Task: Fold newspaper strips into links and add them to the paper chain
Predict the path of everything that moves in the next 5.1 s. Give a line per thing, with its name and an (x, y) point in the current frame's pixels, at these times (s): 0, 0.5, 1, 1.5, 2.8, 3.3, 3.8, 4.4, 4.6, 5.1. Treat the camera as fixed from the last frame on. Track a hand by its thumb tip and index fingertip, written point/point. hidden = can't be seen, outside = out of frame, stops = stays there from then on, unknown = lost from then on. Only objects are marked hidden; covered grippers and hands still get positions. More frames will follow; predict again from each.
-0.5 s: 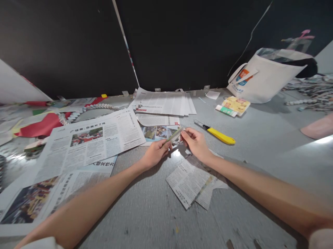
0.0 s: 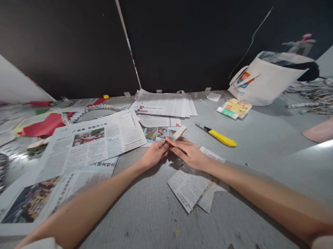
folded newspaper strip: (177, 134) (176, 138) (177, 138) (175, 138) (178, 140) (178, 140) (178, 140) stops
left hand: (172, 141)/(169, 152) (173, 142)/(170, 153) (173, 142)/(173, 152) (167, 140)/(169, 137) (176, 146)/(175, 153) (175, 145)/(171, 155) (175, 145)/(170, 156) (175, 144)/(173, 155) (174, 144)/(173, 155) (175, 144)/(170, 155)
right hand: (175, 149)/(166, 137) (187, 130)/(180, 127) (181, 133)/(183, 143) (184, 134)/(180, 134) (177, 139)/(174, 146) (178, 139)/(173, 143) (178, 138)/(174, 143) (175, 142)/(175, 148) (175, 142)/(176, 147) (178, 136)/(182, 149)

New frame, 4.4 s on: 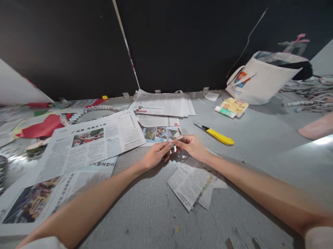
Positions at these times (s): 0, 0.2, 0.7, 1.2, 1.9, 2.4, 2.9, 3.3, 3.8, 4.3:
right hand: (173, 141)/(174, 147) (173, 141)/(175, 146) (176, 136)/(180, 147) (181, 130)/(180, 139) (185, 127)/(184, 136) (177, 138)/(171, 131) (179, 144)/(168, 137) (177, 139)/(174, 142) (176, 137)/(179, 147) (174, 142)/(180, 151)

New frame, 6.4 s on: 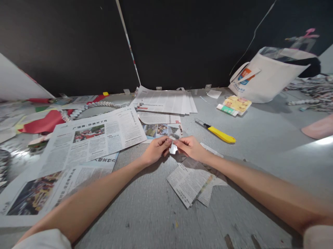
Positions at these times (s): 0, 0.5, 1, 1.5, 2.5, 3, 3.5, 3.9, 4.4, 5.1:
folded newspaper strip: (172, 140) (172, 140) (173, 141) (172, 141) (171, 140) (171, 139) (172, 133) (168, 137) stops
left hand: (173, 139)/(169, 149) (170, 136)/(168, 146) (172, 138)/(170, 149) (174, 141)/(172, 150) (170, 136)/(169, 145) (171, 136)/(170, 146) (169, 135)/(170, 142) (172, 138)/(166, 149) (171, 136)/(165, 144) (172, 138)/(169, 144)
right hand: (173, 141)/(180, 153) (174, 140)/(179, 153) (173, 142)/(179, 154) (172, 143)/(177, 155) (173, 140)/(171, 141) (173, 139)/(173, 140) (180, 131)/(180, 134) (177, 138)/(176, 140) (175, 141)/(175, 143) (174, 143)/(177, 145)

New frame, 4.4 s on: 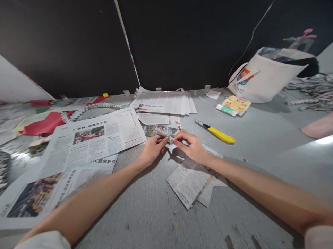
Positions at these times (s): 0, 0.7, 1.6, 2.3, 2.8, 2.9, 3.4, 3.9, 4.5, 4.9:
folded newspaper strip: (166, 136) (166, 135) (166, 137) (166, 137) (165, 137) (165, 138) (165, 137) (166, 138) (176, 138) (173, 140)
left hand: (171, 137)/(165, 145) (171, 139)/(169, 145) (172, 140)/(168, 143) (173, 140)/(168, 143) (173, 140)/(168, 144) (173, 140)/(168, 144) (172, 140)/(168, 143) (173, 139)/(170, 146) (174, 143)/(167, 154) (175, 143)/(172, 155)
right hand: (174, 141)/(175, 144) (174, 143)/(176, 146) (170, 144)/(174, 148) (171, 143)/(174, 150) (171, 144)/(172, 150) (171, 144)/(172, 150) (171, 143)/(174, 150) (172, 145)/(177, 152) (175, 141)/(173, 145) (177, 140)/(170, 137)

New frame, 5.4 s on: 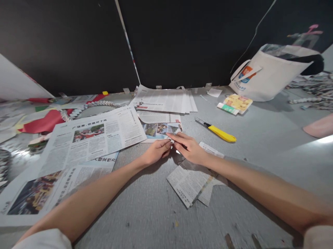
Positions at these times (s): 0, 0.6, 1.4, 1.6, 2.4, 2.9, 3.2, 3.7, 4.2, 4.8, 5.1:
left hand: (174, 142)/(166, 153) (174, 142)/(167, 152) (174, 140)/(173, 150) (175, 141)/(172, 150) (173, 141)/(171, 150) (173, 142)/(171, 151) (173, 142)/(170, 150) (172, 141)/(169, 150) (172, 141)/(170, 149) stops
right hand: (176, 143)/(165, 133) (173, 143)/(167, 140) (175, 139)/(175, 137) (174, 141)/(170, 139) (175, 139)/(168, 137) (174, 138)/(181, 148) (175, 138)/(182, 148) (175, 138)/(181, 148) (175, 139)/(183, 147) (177, 139)/(183, 148) (179, 138)/(183, 150)

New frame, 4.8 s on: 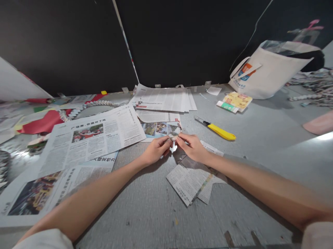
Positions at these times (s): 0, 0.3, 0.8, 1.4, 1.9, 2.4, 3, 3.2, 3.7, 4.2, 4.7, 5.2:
right hand: (176, 138)/(183, 147) (179, 137)/(182, 149) (170, 144)/(176, 149) (170, 142)/(176, 148) (173, 139)/(180, 146) (172, 142)/(169, 137) (171, 144)/(170, 140) (171, 147)/(169, 142) (171, 144)/(170, 140) (171, 141)/(172, 140) (172, 141)/(171, 142) (172, 141)/(172, 145)

